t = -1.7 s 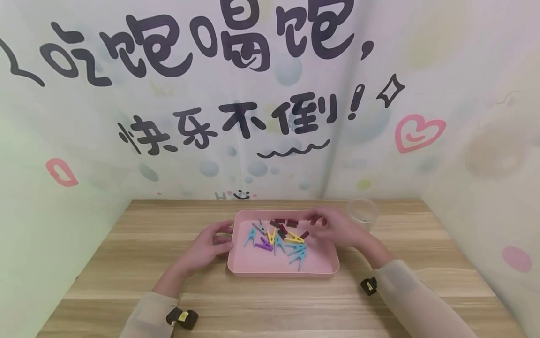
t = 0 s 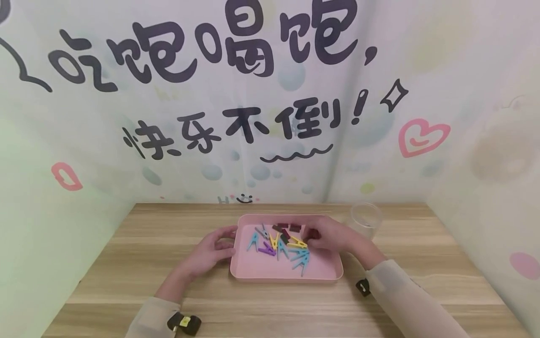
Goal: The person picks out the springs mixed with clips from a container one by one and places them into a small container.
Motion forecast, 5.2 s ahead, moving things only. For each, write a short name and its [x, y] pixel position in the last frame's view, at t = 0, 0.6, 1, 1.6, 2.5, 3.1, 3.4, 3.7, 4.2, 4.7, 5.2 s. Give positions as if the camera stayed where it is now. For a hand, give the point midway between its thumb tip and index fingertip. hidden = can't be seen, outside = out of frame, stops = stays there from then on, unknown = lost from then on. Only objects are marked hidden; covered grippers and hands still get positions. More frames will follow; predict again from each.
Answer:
small dark red spring: [306, 239] [308, 234] [314, 228] [331, 217] [359, 205] [367, 204] [365, 205] [365, 223] stops
right hand: [301, 239] [307, 237] [315, 231] [332, 221] [358, 209] [366, 207] [365, 208] [361, 203] [350, 202] [329, 209] [313, 216]

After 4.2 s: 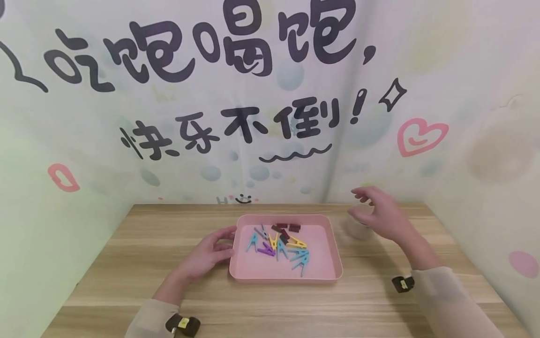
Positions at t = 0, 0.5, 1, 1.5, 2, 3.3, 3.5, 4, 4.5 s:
right hand: [349, 201] [329, 209] [312, 216] [297, 227] [293, 230] [288, 235] [288, 236] [289, 235] [295, 230]

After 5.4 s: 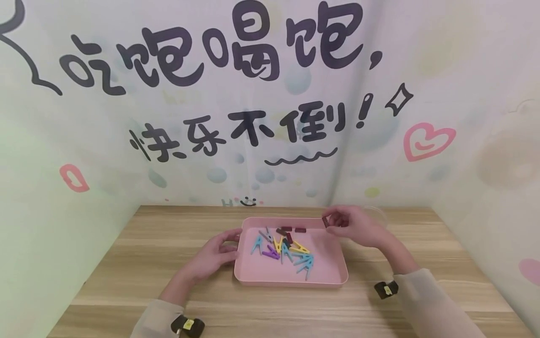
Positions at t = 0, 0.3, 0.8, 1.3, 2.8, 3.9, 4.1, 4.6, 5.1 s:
small dark red spring: [326, 222] [335, 219] [351, 214] [367, 210] hidden hidden hidden hidden hidden
right hand: [323, 225] [333, 222] [349, 217] [364, 214] [331, 213] [300, 229] [299, 230] [295, 234] [294, 240]

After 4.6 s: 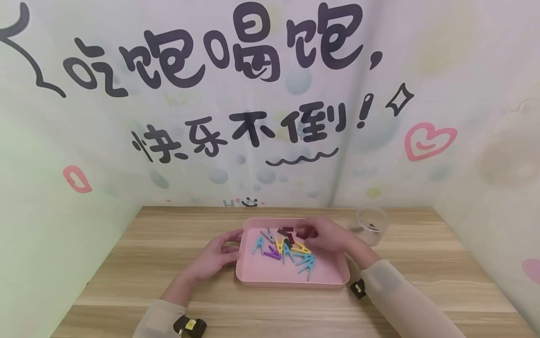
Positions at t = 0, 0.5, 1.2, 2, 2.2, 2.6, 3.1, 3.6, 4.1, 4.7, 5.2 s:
small dark red spring: [301, 234] [299, 236] [304, 232] [319, 223] [326, 218] [342, 213] [359, 210] [372, 208] hidden hidden hidden
right hand: [297, 234] [295, 240] [302, 235] [317, 226] [324, 222] [338, 216] [356, 213] [368, 211] [365, 205] [341, 208] [321, 214]

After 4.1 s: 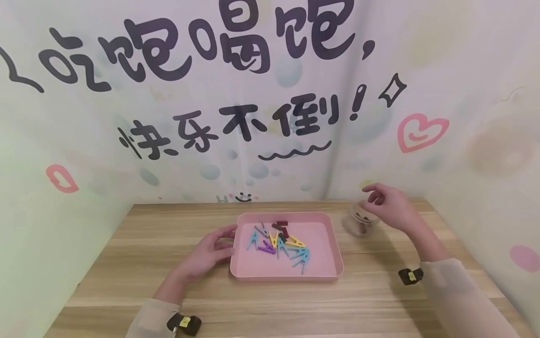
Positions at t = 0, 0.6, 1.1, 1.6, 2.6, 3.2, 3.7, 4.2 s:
right hand: [359, 199] [335, 202] [315, 208] [302, 215] [284, 228] [282, 232] stops

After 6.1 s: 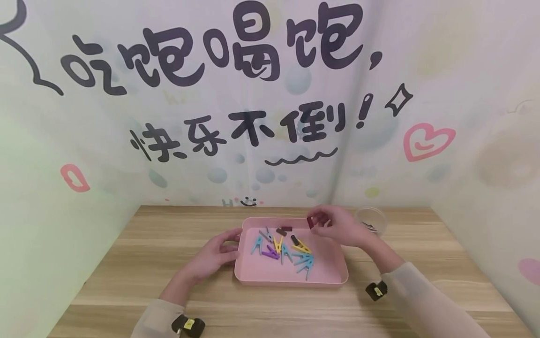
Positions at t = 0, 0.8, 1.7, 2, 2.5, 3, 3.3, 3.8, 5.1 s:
wide dark red spring piece: [311, 222] [332, 217] [357, 211] [368, 209] [373, 210] [353, 233] [353, 233] [353, 233] hidden
right hand: [310, 225] [329, 220] [354, 213] [365, 212] [370, 212] [366, 209] [363, 208] [347, 209] [301, 227]

